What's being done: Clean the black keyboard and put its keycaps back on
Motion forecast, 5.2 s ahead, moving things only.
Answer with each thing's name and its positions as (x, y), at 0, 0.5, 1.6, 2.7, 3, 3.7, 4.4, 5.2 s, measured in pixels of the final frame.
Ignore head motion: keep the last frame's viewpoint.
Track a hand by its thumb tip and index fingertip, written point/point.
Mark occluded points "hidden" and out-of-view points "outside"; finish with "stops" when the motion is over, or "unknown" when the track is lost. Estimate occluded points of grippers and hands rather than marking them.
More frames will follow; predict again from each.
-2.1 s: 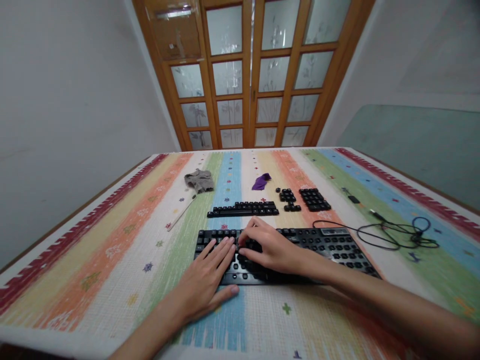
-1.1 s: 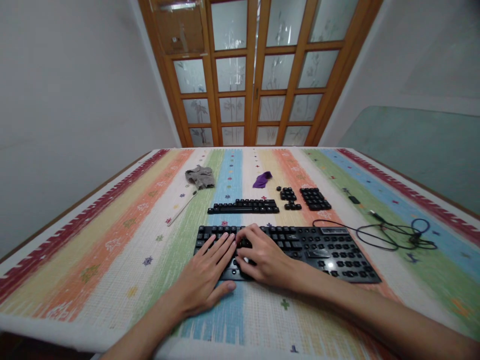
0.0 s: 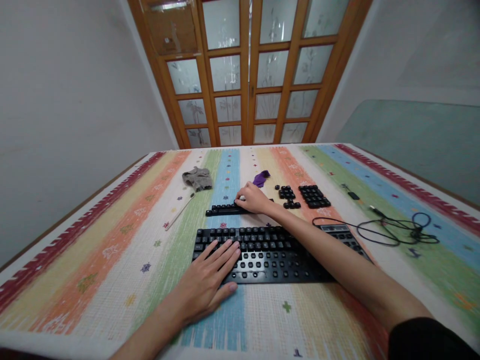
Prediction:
small black keycap: (236, 201) (234, 198) (246, 255) (245, 255) (245, 255) hidden hidden hidden
small black keycap: (240, 202) (240, 202) (240, 202) (240, 202) (240, 202) (240, 202) (240, 202) (252, 254)
left hand: (237, 286)/(245, 253) (238, 291)/(245, 252) (245, 291)/(245, 242) (238, 283)/(247, 248) (240, 286)/(248, 258) (252, 283)/(250, 250) (255, 292)/(252, 249) (250, 293)/(251, 252)
right hand: (237, 200)/(236, 202) (234, 197)/(233, 198) (248, 258)/(245, 261) (249, 261)/(249, 263) (247, 262)/(247, 264) (252, 204)/(251, 207) (242, 199)/(240, 202) (258, 257)/(252, 257)

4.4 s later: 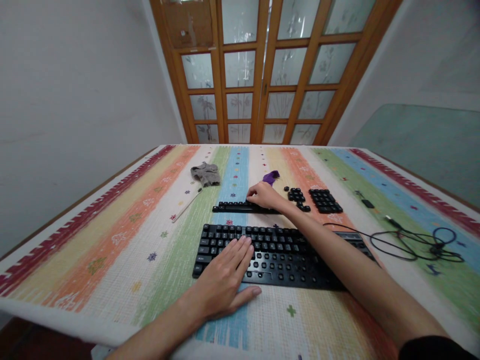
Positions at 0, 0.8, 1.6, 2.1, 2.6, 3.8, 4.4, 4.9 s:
small black keycap: (247, 200) (259, 254) (259, 254) (259, 254) (258, 250) (258, 250) hidden hidden
small black keycap: (254, 201) (254, 201) (254, 201) (254, 201) (254, 201) (252, 200) (268, 230) (266, 258)
left hand: (259, 292)/(259, 248) (254, 292)/(257, 251) (257, 301)/(261, 289) (253, 284)/(258, 265) (256, 288)/(261, 274) (258, 304)/(267, 267) (262, 298)/(265, 257) (265, 298)/(264, 256)
right hand: (250, 198)/(247, 200) (264, 258)/(258, 256) (264, 259)/(258, 262) (258, 259)/(262, 267) (265, 248)/(261, 251) (253, 198)/(251, 201) (271, 232)/(268, 232) (271, 260)/(264, 263)

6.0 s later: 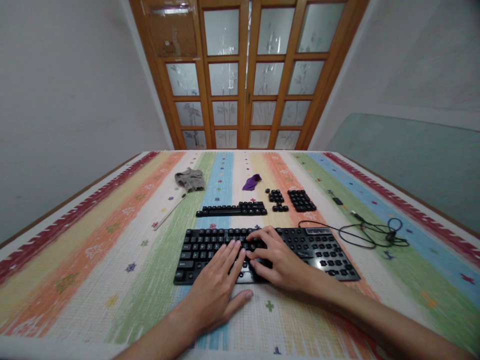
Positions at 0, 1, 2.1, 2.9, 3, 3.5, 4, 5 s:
small black keycap: (241, 204) (241, 204) (241, 204) (238, 202) (238, 198) (255, 241) (257, 255) (255, 251)
right hand: (253, 262)/(248, 264) (248, 257)/(249, 259) (243, 199)/(242, 201) (238, 200)/(236, 200) (239, 197)/(236, 197) (257, 241)/(257, 241) (258, 261)/(254, 260) (257, 254)/(255, 255)

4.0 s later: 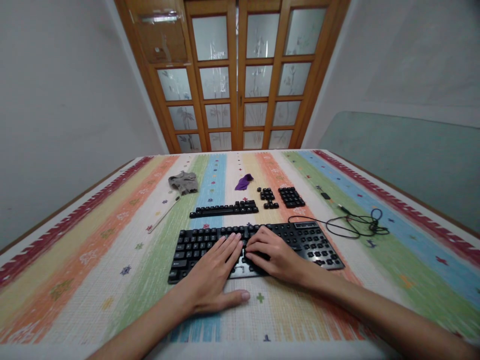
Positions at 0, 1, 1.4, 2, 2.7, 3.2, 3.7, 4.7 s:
small black keycap: (237, 203) (237, 203) (237, 203) (237, 203) (237, 203) (235, 202) (239, 196) (251, 250)
left hand: (249, 302)/(245, 245) (252, 281)/(247, 248) (255, 282)/(246, 248) (255, 281)/(251, 247) (253, 282)/(249, 245) (255, 287)/(249, 245) (256, 282)/(248, 244) (255, 281)/(251, 243)
right hand: (248, 256)/(244, 256) (248, 250)/(246, 251) (247, 251)/(250, 258) (251, 253)/(252, 261) (239, 198)/(238, 201) (235, 201)/(233, 203) (239, 193)/(236, 194) (254, 253)/(254, 256)

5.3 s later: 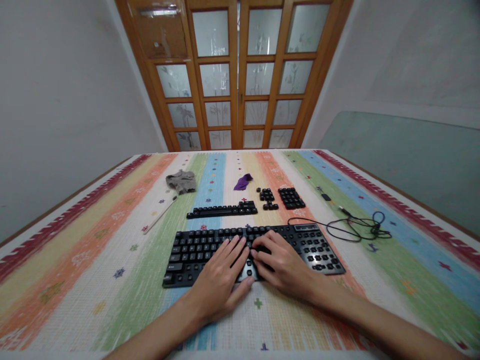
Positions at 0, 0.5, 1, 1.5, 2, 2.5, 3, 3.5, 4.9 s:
small black keycap: (241, 203) (241, 203) (241, 203) (240, 203) (242, 196) (256, 247) (258, 251) (260, 249) hidden
left hand: (251, 280)/(252, 249) (253, 280)/(256, 256) (256, 284)/(256, 250) (254, 283)/(257, 251) (257, 286)/(255, 252) (253, 283)/(253, 248) (252, 272)/(256, 245) (257, 275)/(261, 248) (262, 292)/(268, 254)
right hand: (256, 260)/(251, 261) (253, 260)/(255, 271) (244, 209)/(244, 213) (242, 200)/(239, 203) (243, 198)/(241, 198) (260, 250)/(256, 252) (263, 255)/(257, 257) (259, 256)/(260, 263) (252, 200)/(249, 201)

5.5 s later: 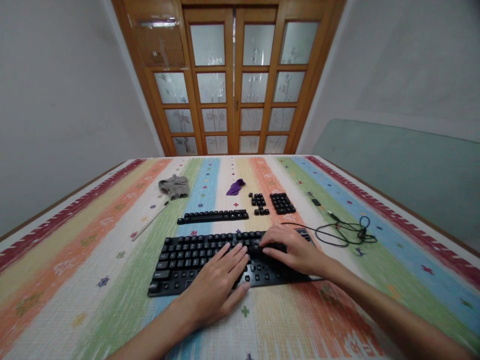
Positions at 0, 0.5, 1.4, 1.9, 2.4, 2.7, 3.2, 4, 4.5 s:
wide black Enter keycap: (263, 247) (262, 256) (259, 257) (259, 257) (259, 257) (259, 257) (259, 257) (259, 257) hidden
wide black Shift keycap: (181, 221) (181, 221) (181, 221) (179, 218) (178, 220) (163, 255) (159, 287) stops
left hand: (247, 286)/(254, 260) (251, 293)/(260, 263) (218, 256)/(224, 234) (181, 220)/(180, 216) (181, 223)/(178, 221) (162, 256)/(165, 251) (159, 289)/(167, 289) stops
right hand: (264, 249)/(261, 249) (266, 261)/(261, 267) (281, 245)/(279, 249) (272, 245)/(269, 249) (266, 245)/(264, 250) (263, 251)/(260, 257) (264, 255)/(261, 260) (263, 255)/(260, 260) (226, 239)/(225, 246)

